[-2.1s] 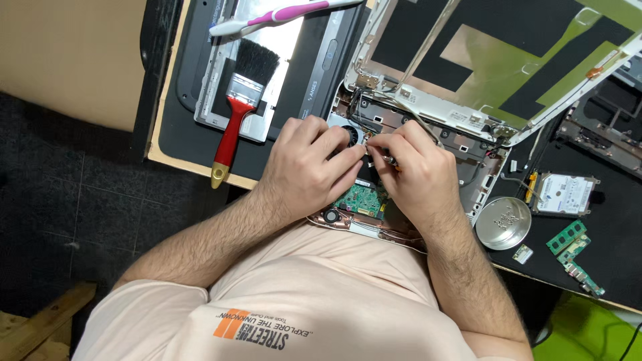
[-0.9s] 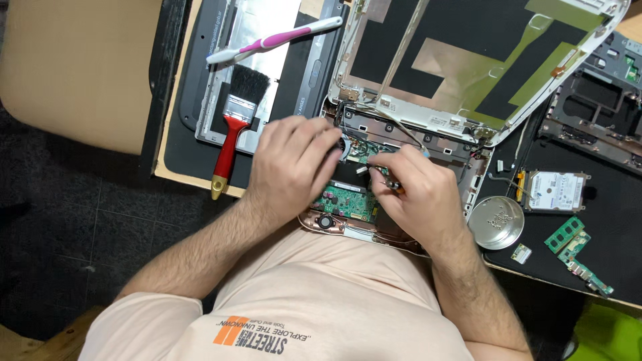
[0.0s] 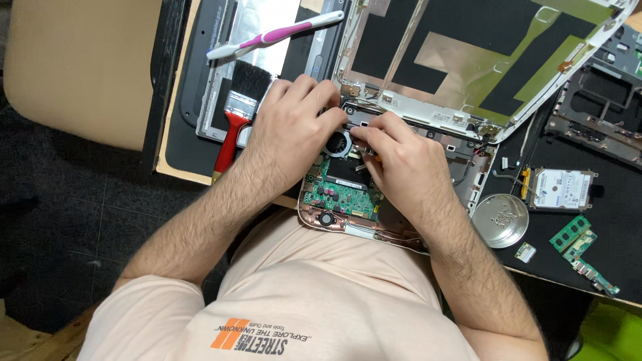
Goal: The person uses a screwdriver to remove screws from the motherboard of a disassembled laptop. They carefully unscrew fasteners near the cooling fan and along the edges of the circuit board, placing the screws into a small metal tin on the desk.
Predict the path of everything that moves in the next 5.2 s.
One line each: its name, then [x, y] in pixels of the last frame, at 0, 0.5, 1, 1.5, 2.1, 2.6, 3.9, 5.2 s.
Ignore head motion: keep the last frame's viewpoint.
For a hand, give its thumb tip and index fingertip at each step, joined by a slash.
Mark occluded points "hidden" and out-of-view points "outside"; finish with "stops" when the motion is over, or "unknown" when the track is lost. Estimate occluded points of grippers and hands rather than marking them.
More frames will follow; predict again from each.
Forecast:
orange-handled screwdriver: [372, 153] [369, 145] [372, 145] [371, 146] [374, 146] [374, 150] [361, 160] [360, 158]
left hand: [344, 115]/[333, 120] [341, 128]/[336, 120] [346, 120]/[336, 121] [339, 116]/[344, 114] [339, 119]/[336, 117] [340, 114]/[331, 123] [340, 142]/[335, 127] [350, 136]/[339, 111]
right hand: [366, 149]/[358, 140] [357, 141]/[355, 132] [361, 143]/[359, 132] [364, 141]/[359, 133] [366, 139]/[361, 132] [366, 147]/[357, 135] [365, 163]/[352, 139] [357, 156]/[355, 138]

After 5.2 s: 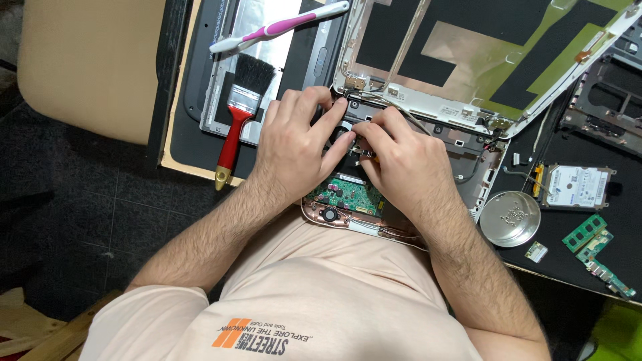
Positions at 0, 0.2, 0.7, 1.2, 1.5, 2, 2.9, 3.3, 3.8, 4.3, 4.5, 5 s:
orange-handled screwdriver: [365, 153] [366, 153] [366, 154] [409, 166] [436, 224] [423, 243] [430, 238] [427, 234] [417, 182] [394, 158] [408, 158] [423, 183]
thin black wire with white connector: [354, 132] [354, 132] [354, 132] [366, 141] [366, 141] [366, 141] [366, 141] [366, 141] [367, 143] [383, 141] [389, 145] hidden
left hand: [354, 131]/[343, 105] [362, 140]/[345, 105] [359, 145]/[348, 101] [354, 142]/[347, 103] [355, 146]/[351, 119] [359, 148]/[347, 114] [371, 157]/[357, 118] [368, 182]/[360, 168] [370, 161]/[365, 163] [377, 160]/[376, 148] [385, 154]/[385, 152] [391, 156]/[386, 156]
right hand: [362, 151]/[360, 133] [363, 149]/[360, 132] [363, 148]/[360, 131] [395, 148]/[380, 136] [407, 201]/[398, 197] [401, 216]/[392, 220] [414, 212]/[400, 215] [410, 212]/[401, 213] [409, 171]/[405, 157] [402, 149]/[404, 148] [405, 152]/[406, 153] [411, 169]/[408, 161]

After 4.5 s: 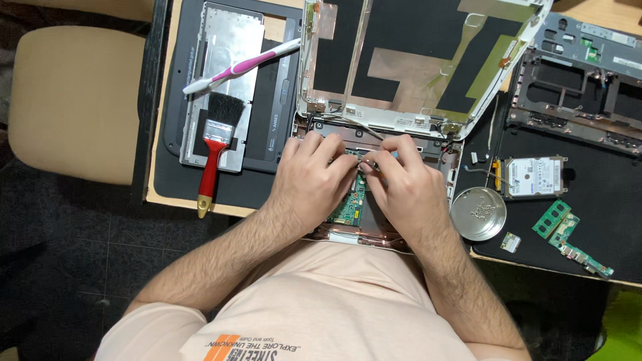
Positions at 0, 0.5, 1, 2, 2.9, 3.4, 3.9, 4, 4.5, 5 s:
orange-handled screwdriver: [373, 166] [388, 188] [406, 231] [403, 233] [403, 231] stops
thin black wire with white connector: [358, 157] hidden hidden hidden [338, 153] stops
left hand: [352, 165]/[351, 163] [357, 167]/[353, 167] [353, 166]/[353, 165] [357, 165]/[356, 162] [367, 188]/[364, 169] [379, 212]/[367, 169] [379, 212]/[368, 169] [377, 214]/[366, 170] [379, 211]/[368, 167] [376, 206]/[368, 170]
right hand: [370, 162]/[370, 162] [376, 176]/[371, 169] [383, 214]/[381, 217] [383, 214]/[380, 217] [384, 214]/[380, 217] [381, 214]/[377, 217] stops

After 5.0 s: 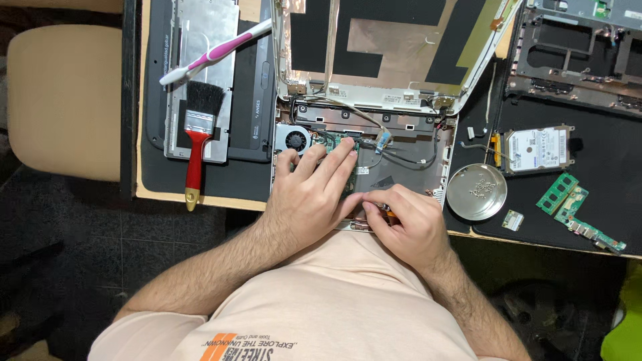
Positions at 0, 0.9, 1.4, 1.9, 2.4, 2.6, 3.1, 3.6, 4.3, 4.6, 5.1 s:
orange-handled screwdriver: [388, 213] [393, 142] [384, 135] [394, 123] [396, 117] [400, 120] [408, 131] [380, 139] [378, 126] [383, 110] [380, 140]
grey display cable with blue tape: [383, 140] [378, 129] [374, 124] [374, 122] [372, 134] [372, 135] [384, 127] [374, 113] [368, 117] [366, 108] [378, 115]
left hand: [364, 190]/[353, 153] [355, 190]/[348, 158] [352, 189]/[348, 158] [355, 188]/[348, 154] [363, 192]/[361, 157] [358, 191]/[353, 160] [355, 190]/[347, 161] [355, 188]/[346, 162] [354, 189]/[349, 158] [354, 189]/[350, 156] [346, 192]/[342, 162]
right hand: [368, 198]/[362, 199] [377, 144]/[377, 129] [379, 137]/[373, 123] [372, 133]/[379, 107] [378, 124]/[384, 102] [379, 127]/[388, 103] [385, 143]/[387, 121] [378, 139]/[367, 130] [371, 132]/[365, 114] [371, 118]/[367, 98] [369, 150]/[363, 127]

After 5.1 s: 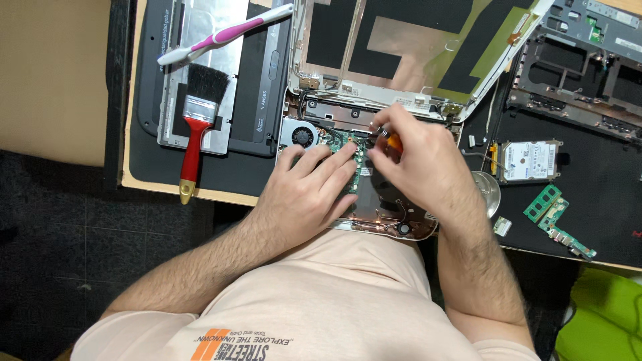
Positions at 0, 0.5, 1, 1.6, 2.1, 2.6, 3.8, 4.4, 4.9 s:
orange-handled screwdriver: [391, 141] [394, 165] [347, 173] [349, 164] [352, 157] [332, 154] [394, 210] [350, 161] [348, 148]
grey display cable with blue tape: [391, 116] [404, 124] stops
left hand: [356, 193]/[354, 162] [326, 182]/[322, 171] [320, 156]/[316, 159] [316, 148]/[310, 148] [313, 149]/[310, 128] [313, 150]/[311, 128] [333, 147]/[328, 153] [328, 149]/[326, 149] [329, 151]/[323, 153]
right hand: [378, 151]/[376, 127] [370, 157]/[373, 150] [352, 173]/[342, 165] [335, 177]/[323, 159] [345, 160]/[342, 144] [334, 154]/[335, 149] [384, 203]/[374, 199] [345, 160]/[344, 150] [353, 145]/[350, 145]

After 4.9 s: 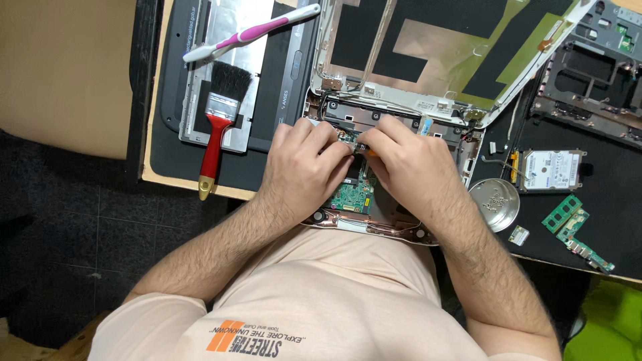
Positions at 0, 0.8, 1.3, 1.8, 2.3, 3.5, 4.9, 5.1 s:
orange-handled screwdriver: [368, 150] [381, 130] [399, 199] [391, 219] [394, 219] [405, 150] [443, 232] [463, 237]
left hand: [349, 153]/[343, 155] [350, 152]/[348, 149] [351, 151]/[355, 135] [358, 149]/[361, 138] [367, 166]/[374, 150] [378, 168]/[382, 146] [336, 203]/[331, 205] [329, 201]/[326, 204]
right hand: [373, 148]/[370, 147] [380, 131]/[374, 124] [381, 191]/[376, 185] [384, 209]/[374, 205] [386, 208]/[378, 205] [399, 152]/[404, 142] [428, 219]/[425, 214] [456, 228]/[445, 222]

